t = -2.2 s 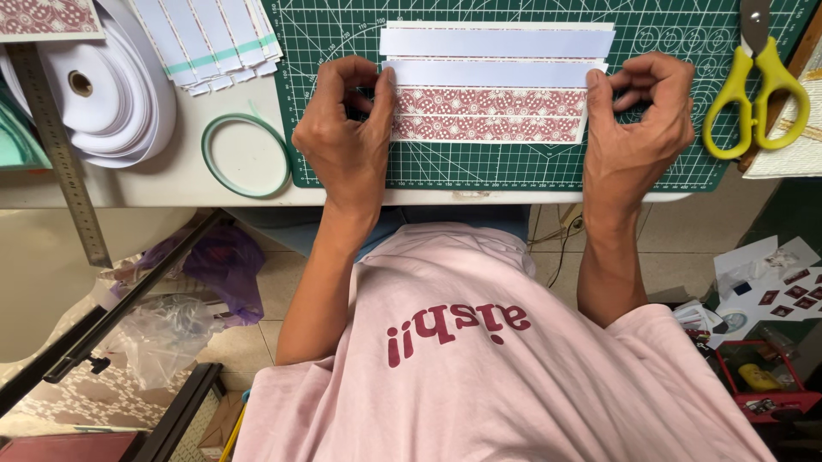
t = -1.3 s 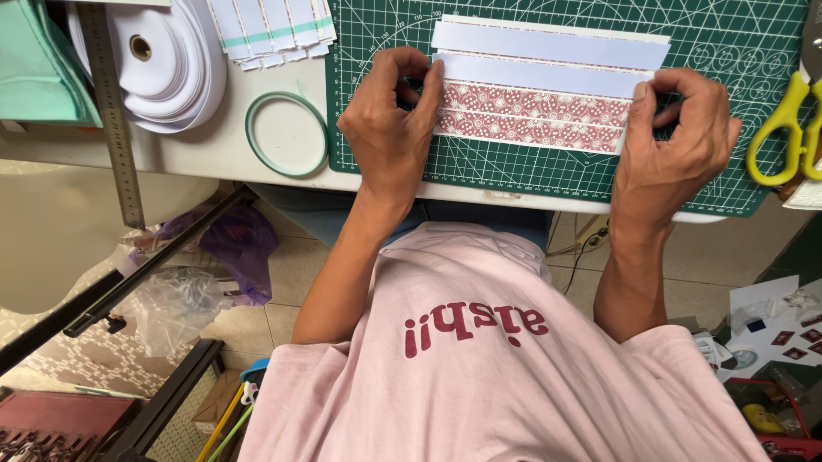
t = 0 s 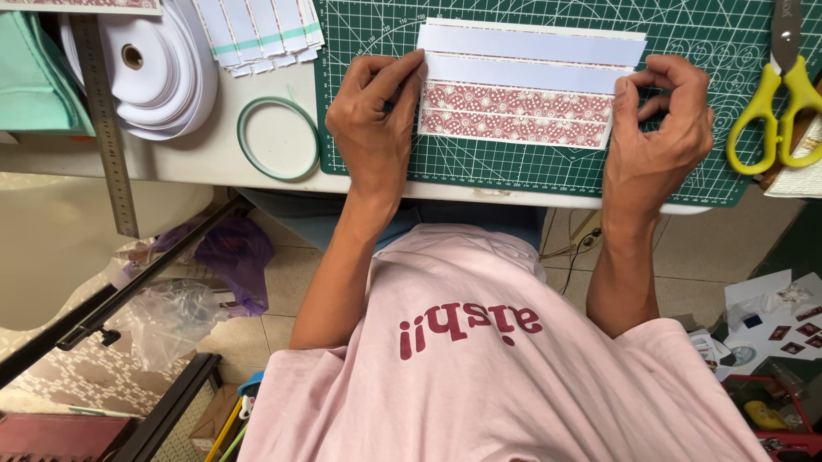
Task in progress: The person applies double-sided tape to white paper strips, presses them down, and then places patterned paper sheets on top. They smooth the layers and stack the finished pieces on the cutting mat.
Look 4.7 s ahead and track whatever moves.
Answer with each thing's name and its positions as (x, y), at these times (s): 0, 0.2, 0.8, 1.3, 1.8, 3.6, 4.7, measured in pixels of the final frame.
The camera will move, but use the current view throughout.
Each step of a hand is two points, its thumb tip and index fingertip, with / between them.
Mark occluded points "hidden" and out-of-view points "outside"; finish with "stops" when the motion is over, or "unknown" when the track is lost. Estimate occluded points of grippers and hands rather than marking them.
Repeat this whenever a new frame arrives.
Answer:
left hand: (420, 66)/(419, 51) (421, 70)/(420, 55) (421, 69)/(420, 55) (418, 68)/(417, 50) (404, 62)/(402, 40) outside (439, 145)/(450, 127)
right hand: (621, 87)/(647, 71) (623, 85)/(649, 70) (621, 86)/(645, 73) (626, 83)/(657, 68) (658, 82)/(673, 70) (680, 76)/(702, 64) (625, 162)/(620, 150)

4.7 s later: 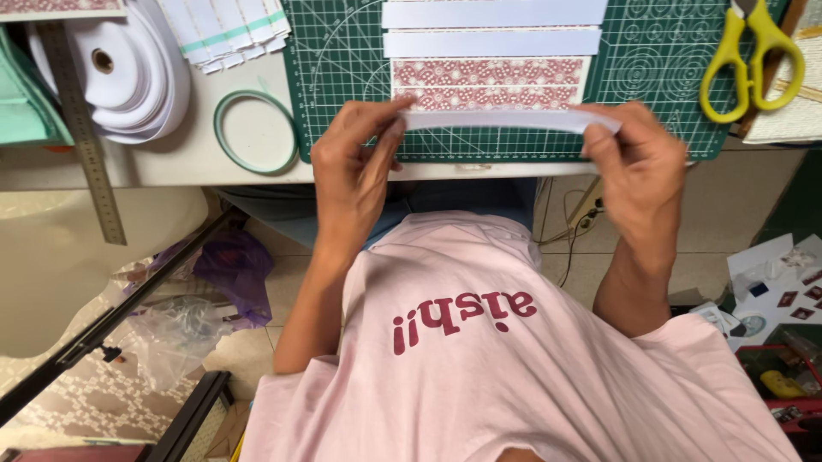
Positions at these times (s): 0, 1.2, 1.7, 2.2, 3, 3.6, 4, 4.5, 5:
white paper strip: (506, 118) (489, 70) stops
left hand: (399, 123)/(408, 104) (386, 68)/(383, 54) (387, 68)/(383, 55) (387, 68)/(380, 54) (384, 66)/(373, 61) stops
right hand: (588, 130)/(583, 119) (589, 79)/(622, 56) (583, 77)/(628, 51) (580, 75)/(629, 47) (577, 80)/(630, 45) stops

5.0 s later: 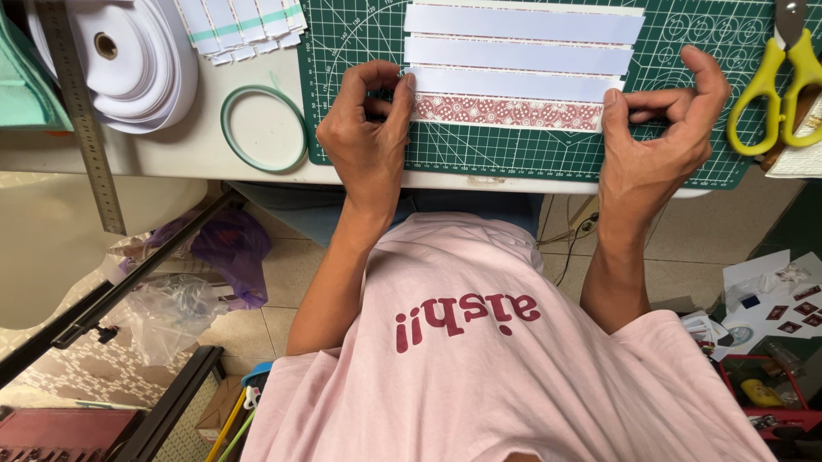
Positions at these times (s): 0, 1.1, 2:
right hand: (611, 94)/(677, 64) (611, 98)/(674, 58) (612, 107)/(660, 62)

